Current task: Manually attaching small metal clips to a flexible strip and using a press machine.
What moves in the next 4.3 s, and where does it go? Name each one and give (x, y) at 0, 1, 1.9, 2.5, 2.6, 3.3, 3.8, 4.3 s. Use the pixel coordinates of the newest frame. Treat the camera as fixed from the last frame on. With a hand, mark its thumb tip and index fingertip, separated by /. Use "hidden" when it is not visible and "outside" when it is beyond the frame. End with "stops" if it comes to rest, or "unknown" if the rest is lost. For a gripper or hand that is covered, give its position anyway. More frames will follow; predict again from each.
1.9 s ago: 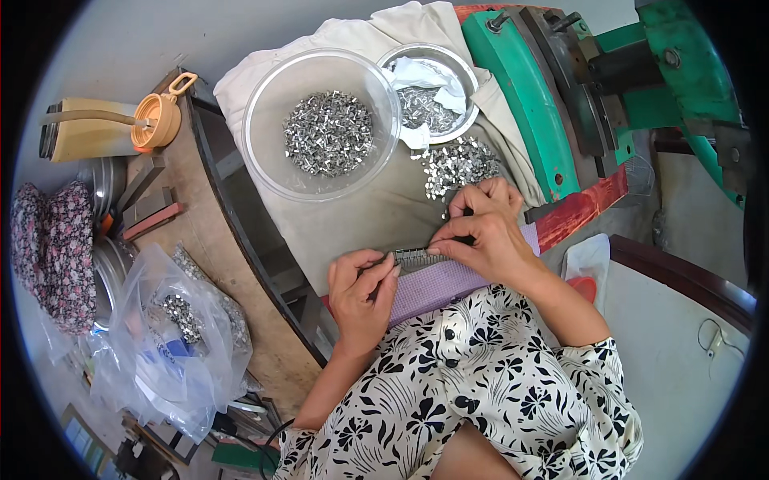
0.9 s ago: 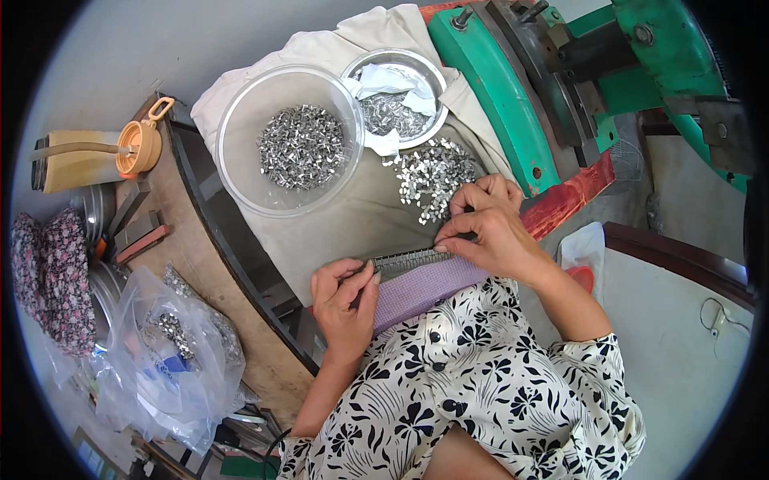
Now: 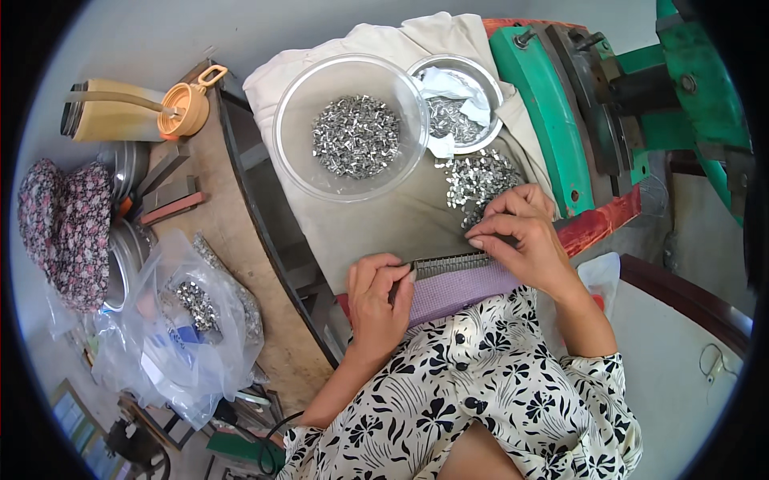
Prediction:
metal link strip: (451, 264) (468, 261) (447, 266) stops
flat dark metal bar: hidden (557, 228) (556, 237) (563, 241) (560, 241) (535, 235) (515, 234) (504, 235)
left hand: (410, 279)/(405, 270) (463, 201)/(453, 197) (406, 284)/(399, 264) (409, 288)/(405, 272) stops
right hand: (475, 249)/(473, 238) (564, 237)/(570, 223) (560, 251)/(566, 233) (562, 254)/(571, 237) (561, 255)/(570, 237) (542, 252)/(553, 233) (528, 249)/(537, 230) (519, 251)/(527, 230)

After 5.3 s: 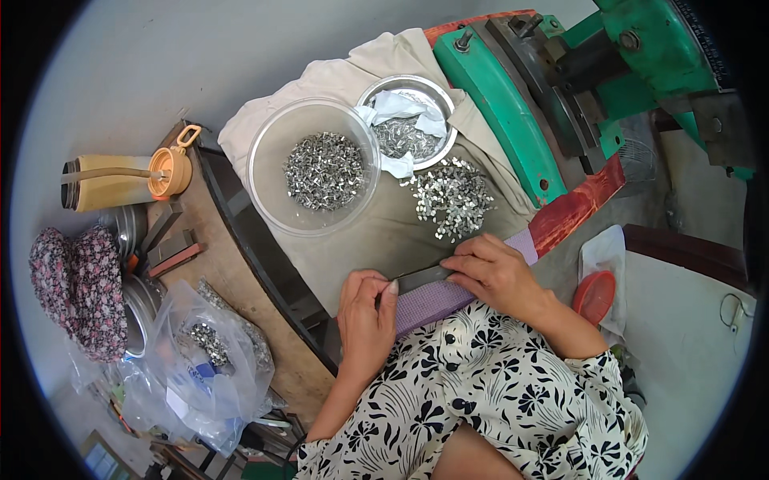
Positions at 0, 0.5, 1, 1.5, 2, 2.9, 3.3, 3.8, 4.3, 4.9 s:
metal link strip: (432, 273) (432, 272) (430, 272) (436, 285) (435, 287) (436, 287) (432, 289) (429, 286) stops
left hand: (393, 290)/(385, 292) (398, 293)/(389, 298) (397, 293)/(388, 295) (405, 308)/(402, 296) (404, 308)/(402, 289) (405, 310)/(406, 292) (404, 311)/(402, 293) (407, 308)/(401, 292) (404, 309)/(396, 296) (397, 302)/(393, 290)
right hand: (453, 282)/(447, 265) (467, 273)/(466, 250) (466, 271)/(466, 252) (469, 281)/(471, 271) (470, 285)/(468, 268) (470, 285)/(463, 270) (467, 287)/(460, 270) (465, 283)/(459, 266) (464, 284)/(459, 267) (459, 286)/(452, 268)

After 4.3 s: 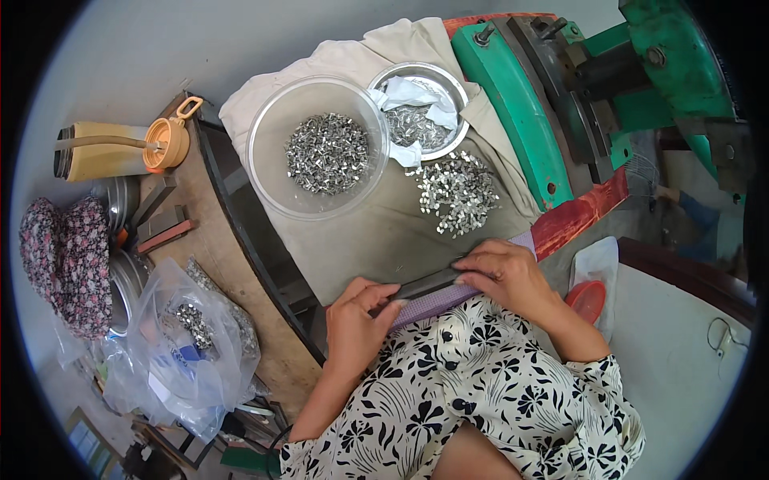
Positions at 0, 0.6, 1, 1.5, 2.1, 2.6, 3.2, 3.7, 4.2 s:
flat dark metal bar: (427, 284) (417, 282) (415, 290) (475, 224) stops
left hand: (398, 303)/(391, 288) (392, 295)/(389, 282) (383, 289)/(384, 283) (385, 298)/(379, 289) (389, 304)/(379, 288) (389, 277)/(386, 268) (389, 272)/(386, 267) (377, 275)/(370, 272) (369, 283)/(363, 281)
right hand: (462, 282)/(458, 264) (457, 284)/(452, 264) (451, 292)/(444, 275) (495, 236)/(496, 220) (477, 262)/(462, 256) (477, 259)/(474, 251) (463, 268)/(463, 260) (465, 267)/(464, 260) (460, 269)/(456, 260)

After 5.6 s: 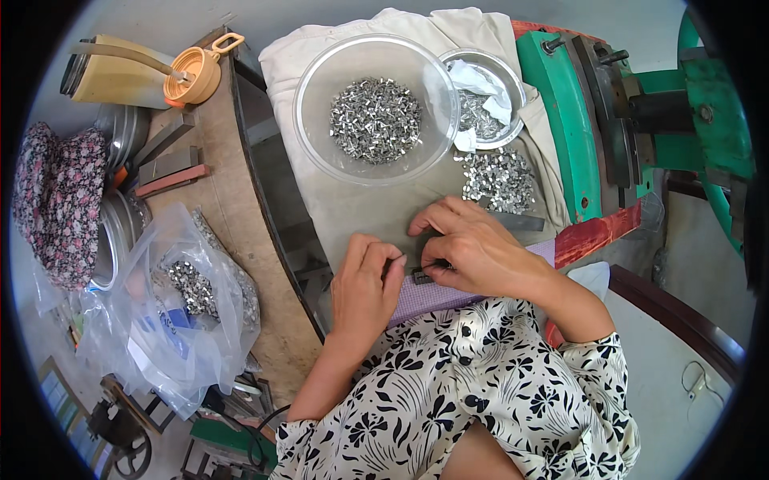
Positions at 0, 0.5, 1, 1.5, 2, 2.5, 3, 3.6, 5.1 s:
metal link strip: (427, 276) (427, 276) (427, 276) (427, 276) (427, 276) (427, 276) (448, 274) (471, 273) hidden
flat dark metal bar: (514, 222) (514, 222) (514, 222) (514, 222) (514, 222) (522, 227) (450, 277) (456, 275) (644, 219)
left hand: (397, 262)/(389, 257) (399, 255)/(396, 254) (409, 262)/(391, 232) (365, 256)/(353, 213) (367, 258)/(362, 230) (379, 263)/(374, 263) (395, 273)/(383, 279) (408, 284)/(395, 285) (604, 196)/(624, 189)
right hand: (434, 272)/(437, 265) (421, 256)/(411, 243) (422, 255)/(416, 244) (424, 275)/(424, 268) (486, 254)/(484, 240) (526, 246)/(532, 227) (473, 282)/(465, 263) (475, 277)/(479, 252) (611, 225)/(624, 219)

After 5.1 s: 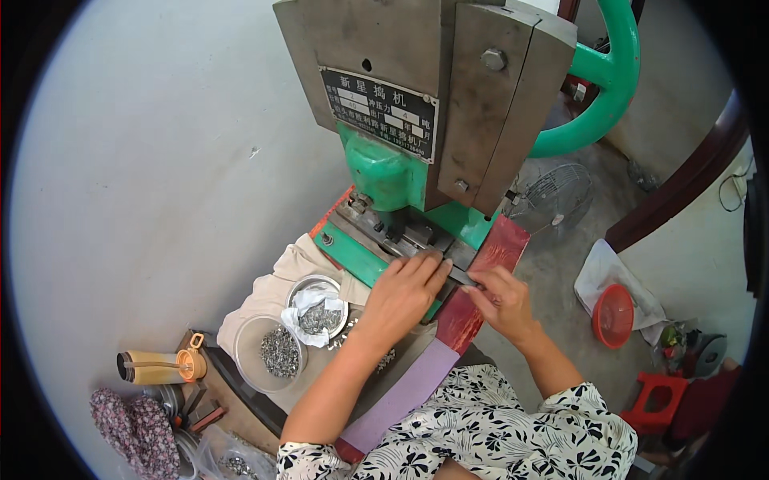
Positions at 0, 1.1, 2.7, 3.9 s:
flat dark metal bar: (458, 275) (412, 249) (396, 249) (388, 251)
left hand: (427, 289)/(442, 264) (425, 290)/(431, 261) (423, 256)/(378, 220) (416, 254)/(370, 218)
right hand: (467, 288)/(471, 275) (430, 229)/(427, 227) unknown

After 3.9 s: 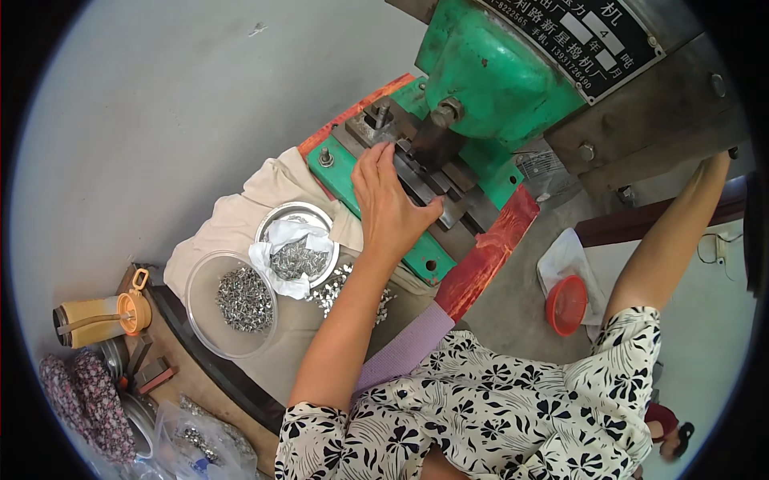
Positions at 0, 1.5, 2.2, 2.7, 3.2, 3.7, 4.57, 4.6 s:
metal link strip: hidden hidden hidden hidden (248, 293) (389, 367) (381, 368) (381, 368)
flat dark metal bar: (422, 192) (431, 205) (484, 216) (275, 288) (350, 331) (423, 300) (403, 314) (403, 314)
left hand: (431, 200)/(391, 143) (445, 238)/(409, 167) (434, 291)/(431, 267) (266, 303)/(270, 276) (240, 321)/(247, 300) (386, 377)/(369, 368) (322, 342)/(331, 316) (322, 341)/(329, 315)

